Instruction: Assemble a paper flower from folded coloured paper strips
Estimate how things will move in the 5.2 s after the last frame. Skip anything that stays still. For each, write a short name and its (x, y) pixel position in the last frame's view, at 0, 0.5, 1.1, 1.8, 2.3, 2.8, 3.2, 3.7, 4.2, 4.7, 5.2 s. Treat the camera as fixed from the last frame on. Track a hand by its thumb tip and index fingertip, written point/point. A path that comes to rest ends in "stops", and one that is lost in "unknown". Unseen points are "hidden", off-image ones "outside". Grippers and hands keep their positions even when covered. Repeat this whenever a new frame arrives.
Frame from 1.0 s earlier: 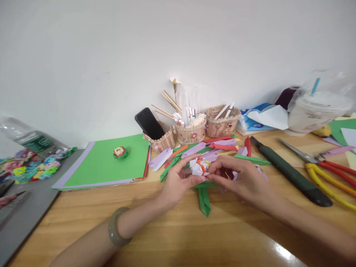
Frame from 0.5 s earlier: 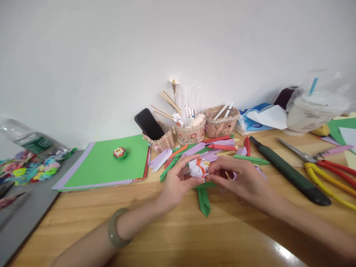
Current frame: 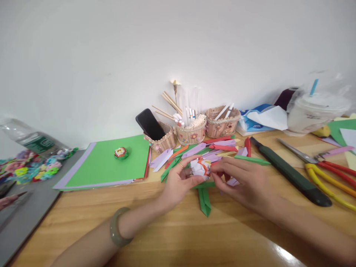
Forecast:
left hand: (205, 178)/(201, 156) (207, 180)/(201, 157) (207, 181)/(201, 157) (206, 179)/(200, 157) (209, 182)/(203, 159) (206, 178)/(200, 156) (208, 182)/(202, 158) (200, 171)/(197, 155) (198, 168)/(197, 155) (202, 174)/(199, 154) (202, 174)/(199, 155)
right hand: (214, 171)/(211, 175) (214, 172)/(212, 175) (208, 175)/(211, 181) (208, 177)/(207, 180) (206, 177)/(210, 184) (207, 174)/(208, 181) (207, 176)/(211, 182) (216, 172)/(211, 170) (217, 169)/(208, 164) (212, 168)/(209, 172) (211, 171)/(209, 177)

